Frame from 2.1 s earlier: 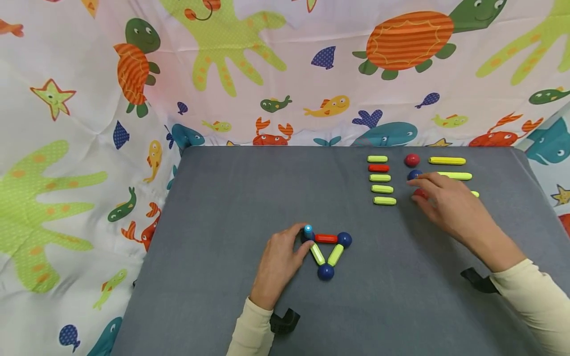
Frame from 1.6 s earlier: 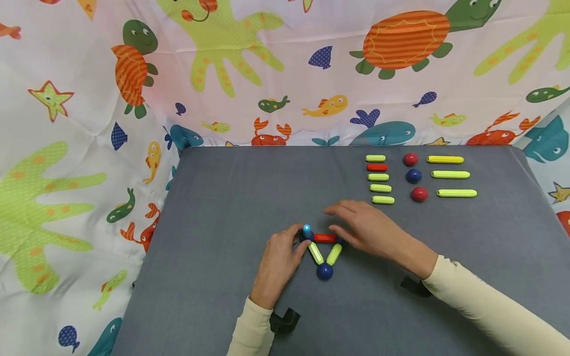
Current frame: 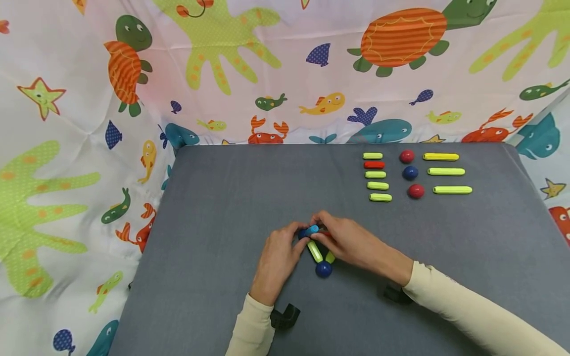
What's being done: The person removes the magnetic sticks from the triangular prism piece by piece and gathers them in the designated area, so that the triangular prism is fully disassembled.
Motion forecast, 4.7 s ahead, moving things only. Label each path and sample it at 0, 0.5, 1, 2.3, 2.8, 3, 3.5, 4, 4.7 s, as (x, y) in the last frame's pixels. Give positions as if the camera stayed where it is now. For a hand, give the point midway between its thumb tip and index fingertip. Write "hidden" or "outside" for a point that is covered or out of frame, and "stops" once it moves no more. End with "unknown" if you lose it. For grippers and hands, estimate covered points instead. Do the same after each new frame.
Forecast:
short light blue magnetic stick: (312, 230) (333, 210) (373, 209) hidden (385, 213) stops
dark blue magnetic ball: (342, 236) (342, 236) (342, 236) (342, 236) (342, 238) (342, 237) (342, 237) (342, 237) (354, 234)
right hand: (313, 232) (334, 214) (369, 212) (371, 218) (341, 240) (339, 240) (340, 239) (339, 239) (349, 236)

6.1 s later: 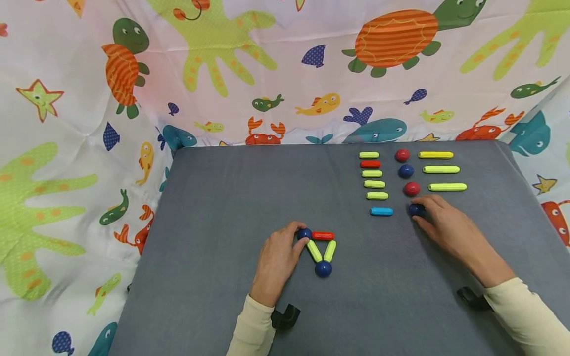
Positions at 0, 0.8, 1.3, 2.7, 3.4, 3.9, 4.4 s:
short lime green magnetic stick: (330, 250) (330, 250) hidden (358, 250) (379, 227) stops
dark blue magnetic ball: (323, 268) (323, 268) (326, 270) (342, 251) stops
dark blue magnetic ball: (305, 234) (304, 236) (303, 239) (305, 252) stops
left hand: (309, 233) (309, 235) (309, 236) (311, 252) stops
right hand: (413, 212) (351, 246) (333, 256) (352, 250) (377, 230) stops

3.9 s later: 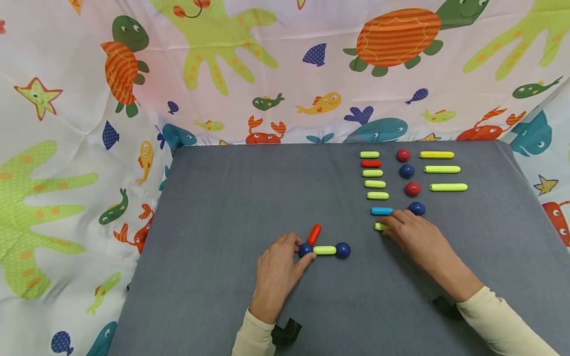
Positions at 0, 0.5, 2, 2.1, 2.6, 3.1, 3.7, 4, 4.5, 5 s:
short red magnetic stick: (313, 234) (313, 234) hidden hidden hidden (342, 226) (383, 242) stops
right hand: (383, 229) (382, 229) (313, 239) (313, 240) (316, 236) (344, 228) (385, 244) (387, 246) (386, 246) (355, 252)

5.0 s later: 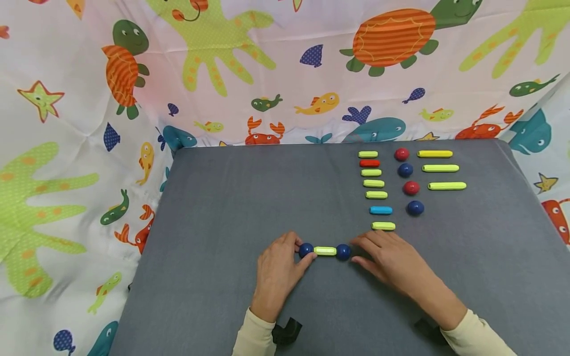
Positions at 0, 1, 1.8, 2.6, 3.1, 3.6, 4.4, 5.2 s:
dark blue magnetic ball: (343, 252) hidden hidden (390, 229) (418, 228) stops
right hand: (354, 250) (334, 254) (333, 252) (381, 231) (411, 230) (412, 229) (358, 248) (318, 253)

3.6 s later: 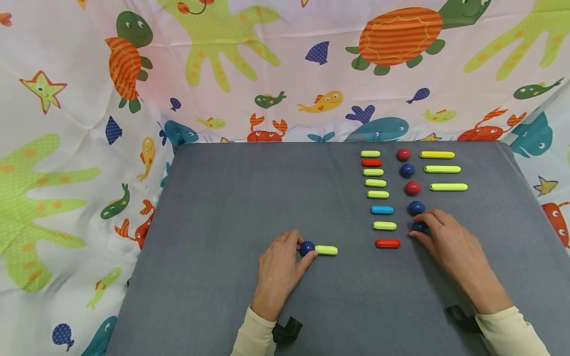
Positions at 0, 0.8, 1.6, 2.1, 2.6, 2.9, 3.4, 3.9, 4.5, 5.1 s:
short lime green magnetic stick: (326, 250) (326, 250) (319, 251) (318, 250) (339, 249) (370, 256) (389, 263) (387, 262) (390, 262) (393, 261)
left hand: (312, 250) (316, 250) (314, 251) (315, 250) (317, 250) (318, 248) (319, 248) (319, 247) (308, 240) (299, 245)
right hand: (413, 229) (360, 247) (319, 252) (319, 250) (336, 249) (364, 258) (384, 266) (382, 264) (359, 256) (314, 255)

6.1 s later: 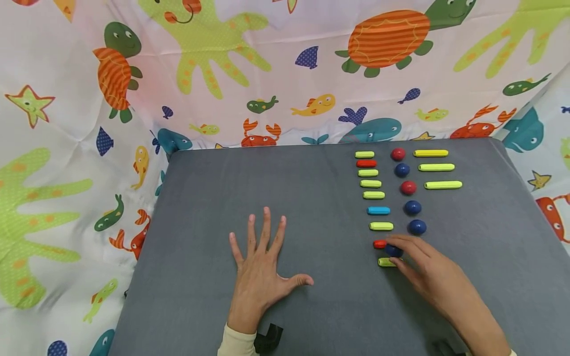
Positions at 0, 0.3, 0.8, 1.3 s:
dark blue magnetic ball: (394, 250) (414, 252) (428, 252) (426, 249)
right hand: (387, 253) (409, 254) (421, 253) (420, 250)

